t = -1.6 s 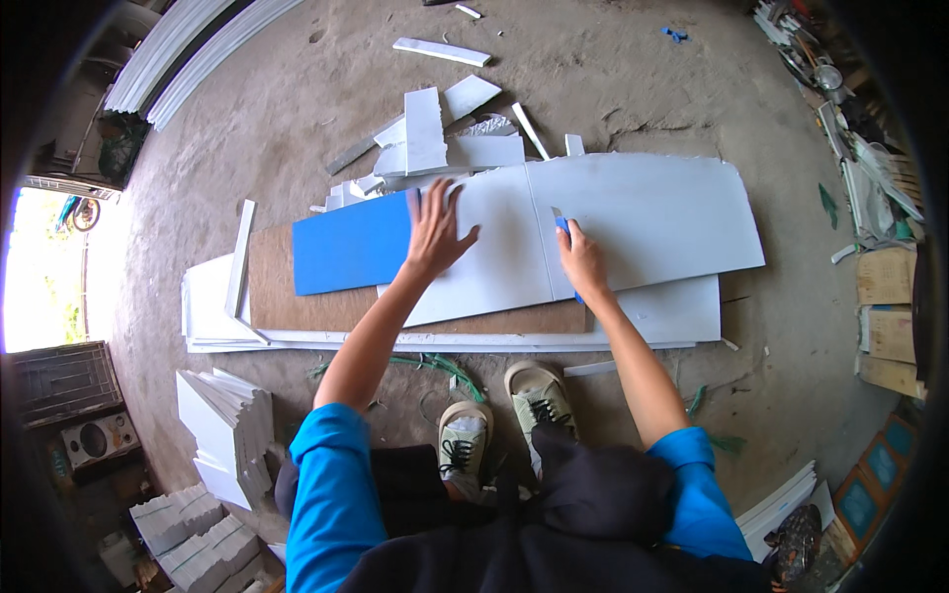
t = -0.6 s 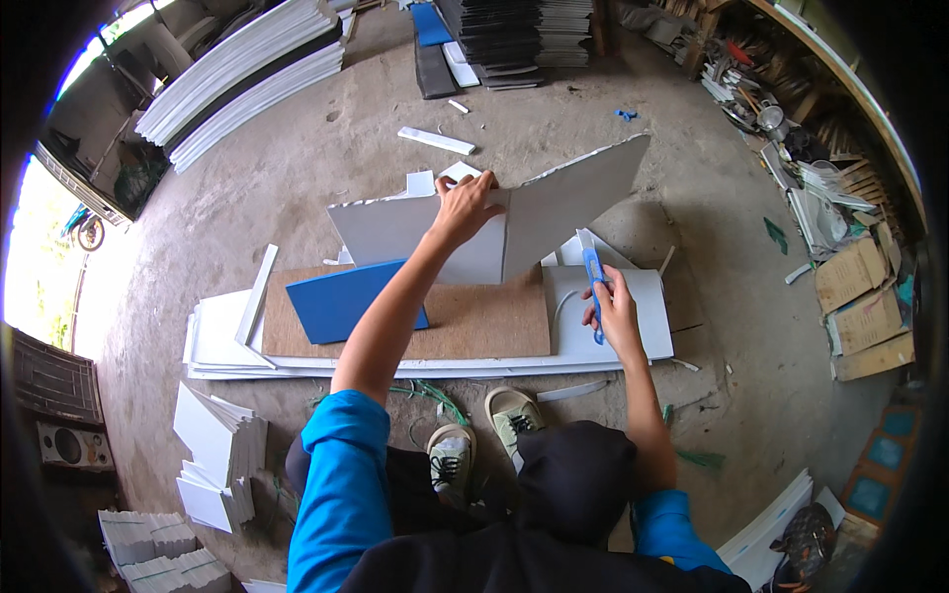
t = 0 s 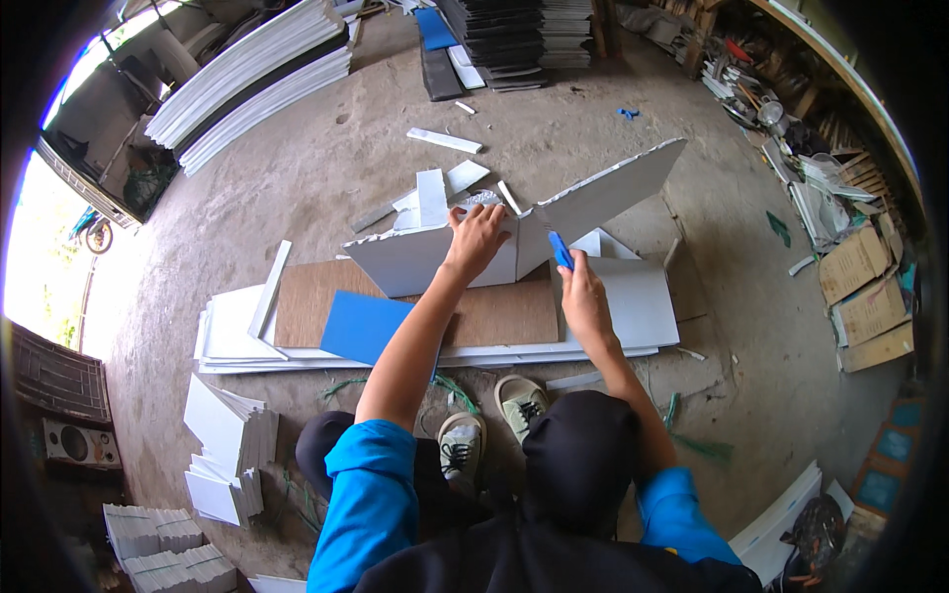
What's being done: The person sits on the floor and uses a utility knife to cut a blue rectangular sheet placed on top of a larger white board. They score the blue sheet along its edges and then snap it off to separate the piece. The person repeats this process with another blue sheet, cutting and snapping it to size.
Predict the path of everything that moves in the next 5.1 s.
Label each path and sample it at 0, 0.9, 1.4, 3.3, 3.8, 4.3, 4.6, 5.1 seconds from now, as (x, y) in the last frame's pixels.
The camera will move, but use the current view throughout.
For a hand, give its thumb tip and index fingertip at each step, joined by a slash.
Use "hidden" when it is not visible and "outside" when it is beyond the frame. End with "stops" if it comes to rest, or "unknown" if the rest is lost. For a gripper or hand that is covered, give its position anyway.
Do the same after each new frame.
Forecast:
blue utility knife: (562, 252) (533, 250) (520, 231) (517, 230) (521, 233) (515, 233) (519, 241) (510, 270)
white foam board: (497, 245) (490, 253) (492, 246) (485, 245) (486, 244) (486, 245) (487, 246) (476, 241)
left hand: (508, 235)/(501, 218) (506, 235)/(500, 216) (500, 228)/(498, 211) (525, 220)/(505, 205) (528, 222)/(507, 208) (526, 221)/(507, 205) (524, 222)/(506, 208) (515, 222)/(498, 207)
right hand: (564, 266)/(570, 256) (537, 276)/(548, 261) (526, 251)/(530, 246) (517, 236)/(530, 245) (523, 245)/(535, 251) (524, 244)/(526, 249) (517, 251)/(529, 255) (510, 279)/(519, 281)

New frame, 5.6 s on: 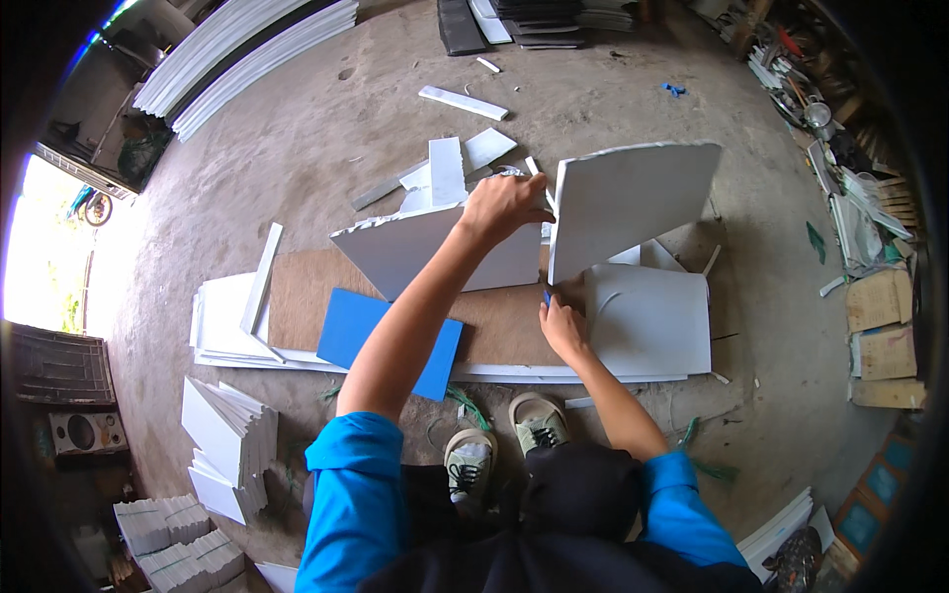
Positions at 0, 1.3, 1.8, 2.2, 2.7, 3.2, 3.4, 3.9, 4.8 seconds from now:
blue utility knife: (546, 295) (591, 272) (538, 307) (589, 304) (584, 317) stops
blue rectangular sheet: (378, 339) (376, 335) (303, 330) (398, 318) (449, 318) (446, 317) (441, 325) (442, 328) (452, 313)
white foam board: (442, 249) (470, 300) (437, 310) (433, 295) (433, 295) (433, 295) (433, 295) (434, 301) (440, 277)
left hand: (551, 218)/(538, 187) (383, 364)/(353, 376) (318, 374)/(309, 376) (345, 306)/(343, 302) (376, 332)/(370, 319) (386, 345)/(377, 328) (378, 346)/(370, 325) (380, 349)/(372, 329) (387, 335)/(371, 313)
right hand: (543, 303)/(554, 306) (568, 252)/(587, 245) (527, 291)/(542, 286) (583, 304)/(592, 290) (539, 286)/(544, 259) (534, 295)/(545, 264) (531, 312)/(539, 280) (531, 317)/(539, 286) (541, 285)/(551, 260)

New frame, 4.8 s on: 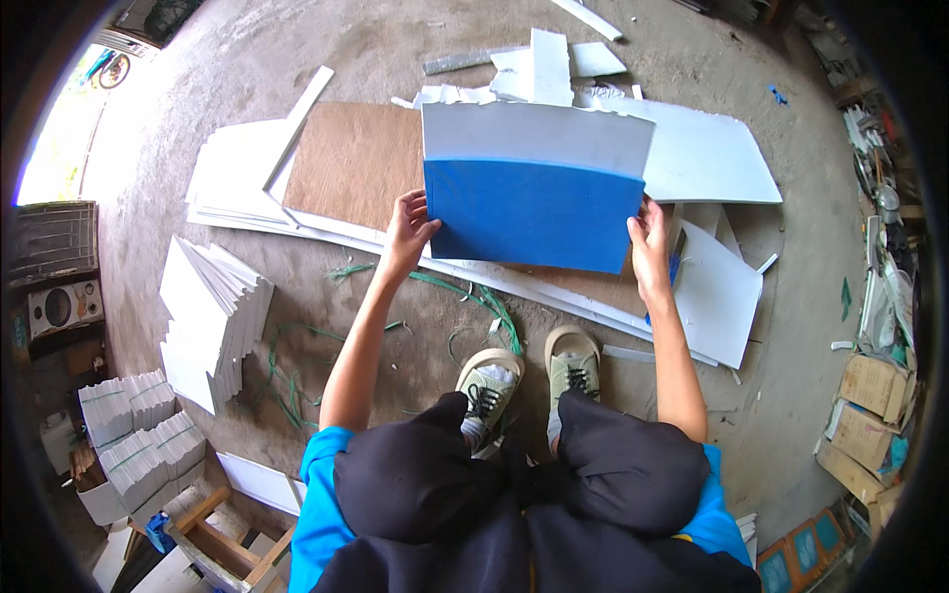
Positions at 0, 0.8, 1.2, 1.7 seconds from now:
blue rectangular sheet: (532, 215) (526, 220) (522, 131) (489, 213)
white foam board: (535, 170) (531, 195) (556, 78) (544, 204)
left hand: (440, 219)/(425, 189) (430, 227)/(422, 201) (415, 170)/(374, 164) (447, 206)/(416, 170)
right hand: (629, 219)/(644, 198) (611, 234)/(640, 206) (640, 193)/(653, 168) (577, 325)/(575, 315)

